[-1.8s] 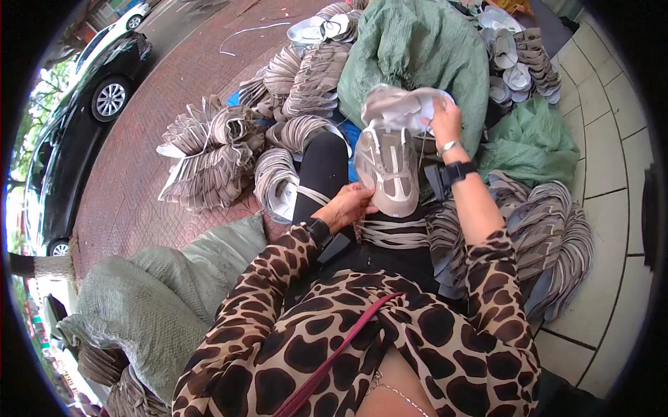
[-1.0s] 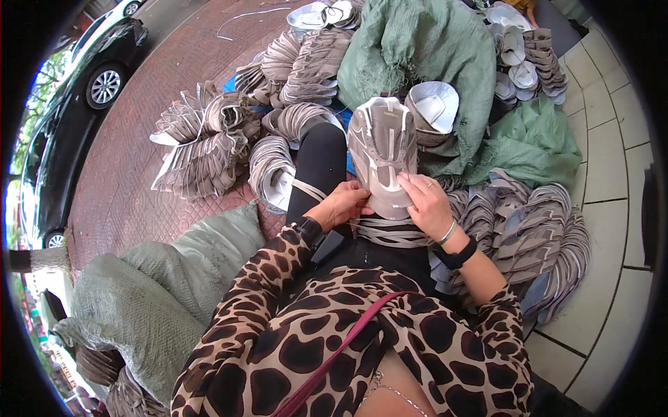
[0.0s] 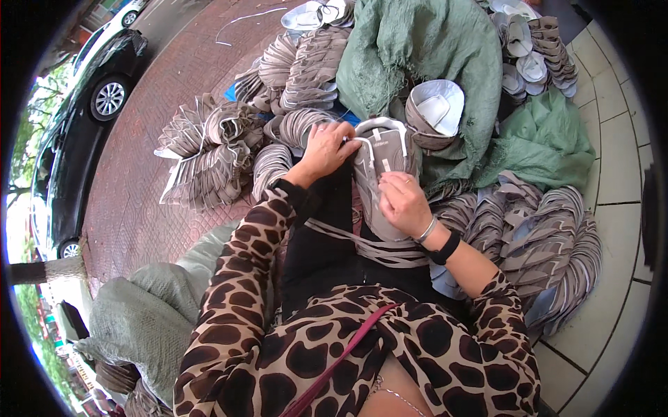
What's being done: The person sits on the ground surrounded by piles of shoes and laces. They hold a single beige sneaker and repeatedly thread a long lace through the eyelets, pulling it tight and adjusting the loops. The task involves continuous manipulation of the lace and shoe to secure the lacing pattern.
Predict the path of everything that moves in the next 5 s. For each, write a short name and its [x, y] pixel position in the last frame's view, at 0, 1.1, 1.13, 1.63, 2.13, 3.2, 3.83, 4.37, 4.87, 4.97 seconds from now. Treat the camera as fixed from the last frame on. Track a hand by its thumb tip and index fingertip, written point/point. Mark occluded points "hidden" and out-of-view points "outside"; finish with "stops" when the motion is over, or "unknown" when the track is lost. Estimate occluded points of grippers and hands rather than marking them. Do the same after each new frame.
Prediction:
beige shoelace: [376, 167] [389, 188] [389, 189] [384, 184] [387, 186] [384, 180] [388, 181] [379, 191] [378, 186] [381, 184]
left hand: [355, 143]/[348, 136] [381, 190]/[378, 185] [381, 190]/[378, 186] [380, 189]/[376, 181] [380, 190]/[376, 180] [377, 180]/[372, 175] [276, 154]/[268, 160] [107, 240]/[103, 241] [192, 154]/[194, 146] [269, 148]/[276, 141]
right hand: [387, 195]/[384, 188] [399, 184]/[401, 182] [399, 184]/[401, 183] [396, 178]/[394, 177] [395, 177]/[391, 174] [393, 182]/[391, 177] [530, 178]/[524, 173] [631, 248]/[632, 242] [591, 184]/[589, 172] [531, 163]/[528, 153]

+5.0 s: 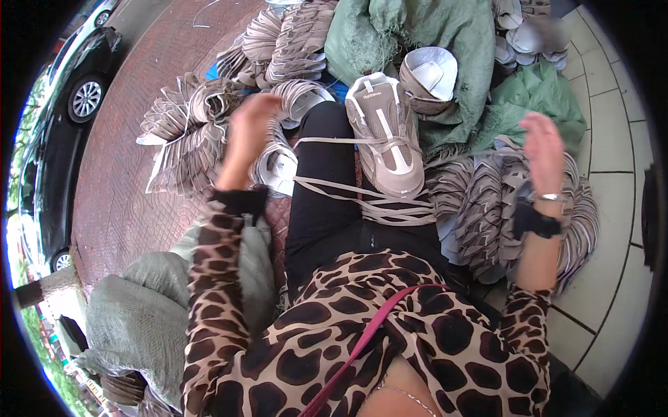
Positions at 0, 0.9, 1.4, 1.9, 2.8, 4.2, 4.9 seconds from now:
beige sneaker upper: [385, 136] [385, 136] [386, 135] [386, 137] [387, 134] [382, 103] [382, 103]
beige shoelace: [388, 143] [387, 145] [391, 143] [387, 145] [389, 146] [385, 125] [391, 139]
left hand: [264, 115]/[271, 108] [373, 156]/[364, 162] [379, 151]/[369, 155] [373, 159]/[367, 146] [375, 138]/[369, 139] [372, 59]/[372, 56] unknown
right hand: [534, 124]/[529, 114] [407, 138]/[412, 140] [406, 143]/[412, 142] [409, 144]/[399, 126] [397, 139]/[401, 137] [376, 73]/[366, 77] [388, 84]/[380, 91]

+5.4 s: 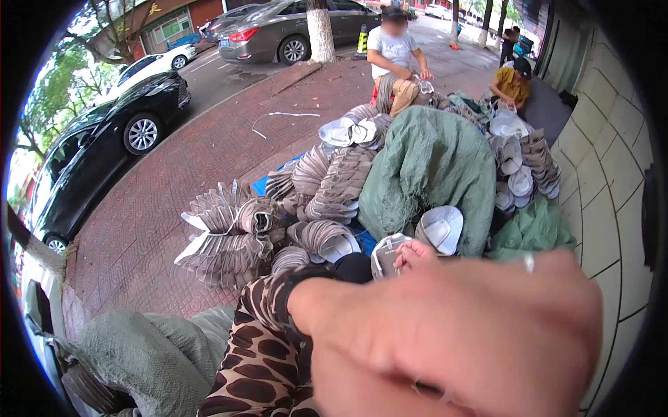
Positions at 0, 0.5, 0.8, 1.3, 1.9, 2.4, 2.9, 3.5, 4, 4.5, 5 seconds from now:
beige sneaker upper: [388, 259] [388, 259] [388, 259] [388, 259] [394, 280] [399, 281] [400, 282] [401, 277] [395, 272] [398, 277] [398, 278]
beige shoelace: [398, 281] [397, 274] [395, 260] [394, 260] [400, 267] [397, 244] [396, 248] [399, 250] [387, 258] [392, 253] [394, 255]
left hand: outside/[534, 406] [381, 222]/[389, 223] [377, 190]/[389, 193] [376, 215]/[371, 208] [387, 336]/[407, 320] [404, 291]/[402, 284] [406, 293]/[399, 288] [404, 303]/[401, 296] [399, 321]/[404, 311] [390, 296]/[390, 291] [384, 298]/[385, 291]
right hand: [403, 246]/[398, 252] [386, 192]/[387, 200] [359, 124]/[357, 131] [385, 222]/[384, 236] [413, 112]/[407, 118] [420, 131]/[412, 144] [418, 137]/[411, 149] [398, 133]/[392, 144] [354, 116]/[357, 115] [370, 121]/[364, 131] [384, 126]/[376, 136]

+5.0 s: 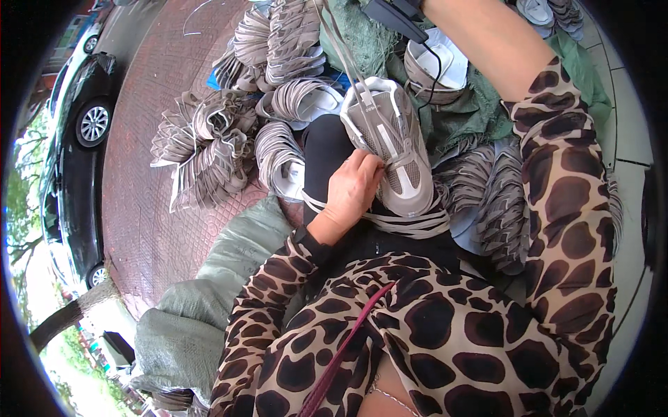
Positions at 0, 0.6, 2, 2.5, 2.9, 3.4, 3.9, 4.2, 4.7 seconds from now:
beige shoelace: [372, 115] [373, 116] [362, 99] [366, 141] [393, 157] [387, 166] [393, 153] [393, 150] [392, 156]
left hand: [379, 172]/[377, 163] [383, 164]/[377, 173] [372, 145]/[359, 137] [282, 88]/[312, 92] [185, 86]/[200, 78] [132, 234]/[134, 232] [312, 139]/[315, 137] [358, 153]/[354, 149] [366, 164]/[360, 163]
right hand: outside outside outside [350, 90]/[375, 102] [541, 29]/[550, 50] unknown

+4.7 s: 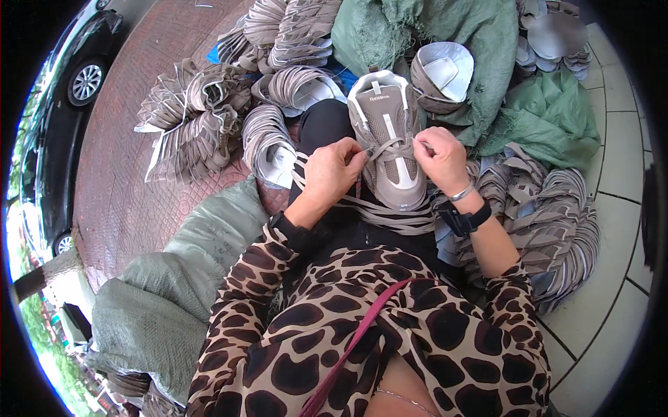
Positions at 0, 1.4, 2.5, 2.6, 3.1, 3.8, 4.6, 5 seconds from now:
beige sneaker upper: [388, 140] [388, 142] [389, 125] [389, 125] [389, 123] [387, 138] stops
beige shoelace: [390, 149] [390, 151] [384, 138] [384, 137] [390, 131] [393, 124] [394, 98] [394, 106]
left hand: [363, 153]/[356, 152] [368, 154]/[360, 145] [350, 2]/[363, 13] outside/[355, 8] [403, 191]/[416, 178] [377, 226]/[382, 226] [383, 142]/[376, 142] [383, 152]/[380, 148]
right hand: [419, 140]/[422, 141] [415, 144]/[412, 132] outside outside [374, 34]/[371, 55] unknown

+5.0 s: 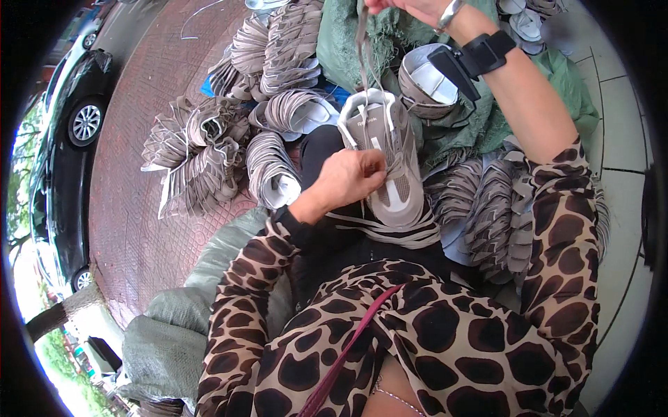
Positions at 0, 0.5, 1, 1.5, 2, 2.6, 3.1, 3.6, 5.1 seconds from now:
beige shoelace: [381, 130] [375, 132] [381, 134] [375, 121] [374, 124] [378, 124] [372, 117] [375, 124] [386, 160]
left hand: [379, 174]/[375, 170] [356, 181]/[353, 172] [389, 217]/[405, 197] [381, 172]/[373, 166] [382, 175]/[375, 173] [394, 170]/[389, 171] [405, 197]/[400, 168] [370, 141]/[352, 118] [152, 188]/[153, 188]
right hand: outside outside outside outside outside outside outside outside [597, 135]/[591, 123]

